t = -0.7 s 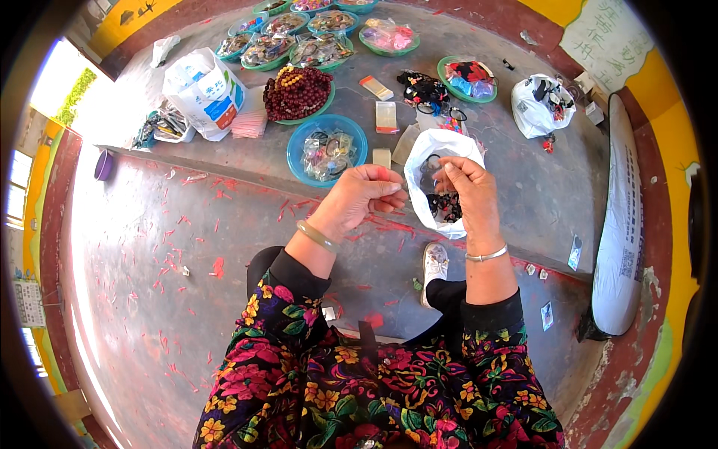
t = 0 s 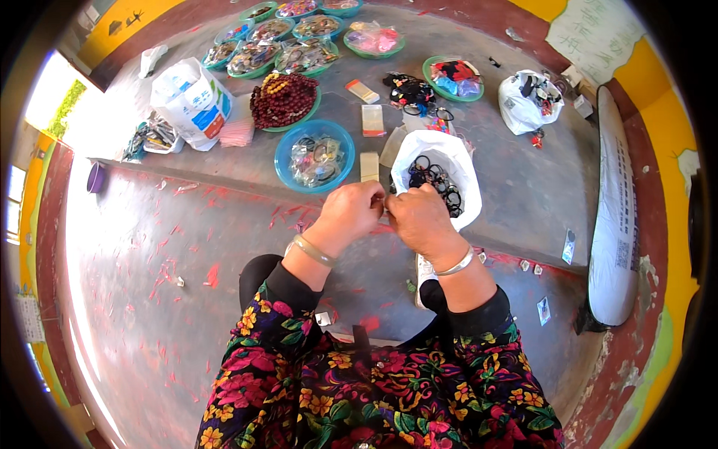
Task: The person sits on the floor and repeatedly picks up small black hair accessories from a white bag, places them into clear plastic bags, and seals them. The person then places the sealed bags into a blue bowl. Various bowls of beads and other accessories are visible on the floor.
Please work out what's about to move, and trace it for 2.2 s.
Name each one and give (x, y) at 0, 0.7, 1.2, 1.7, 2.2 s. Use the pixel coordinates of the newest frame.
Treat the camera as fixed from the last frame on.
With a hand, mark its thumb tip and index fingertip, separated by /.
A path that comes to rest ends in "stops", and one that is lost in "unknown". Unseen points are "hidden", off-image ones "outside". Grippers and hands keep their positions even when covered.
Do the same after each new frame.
left hand: (380, 202)/(378, 197) (389, 208)/(392, 204) (367, 167)/(369, 152) (372, 175)/(383, 166) (374, 174)/(388, 167)
right hand: (397, 213)/(395, 211) (400, 222)/(403, 224) (413, 181)/(394, 185) (413, 179)/(392, 176) (417, 177)/(396, 181)

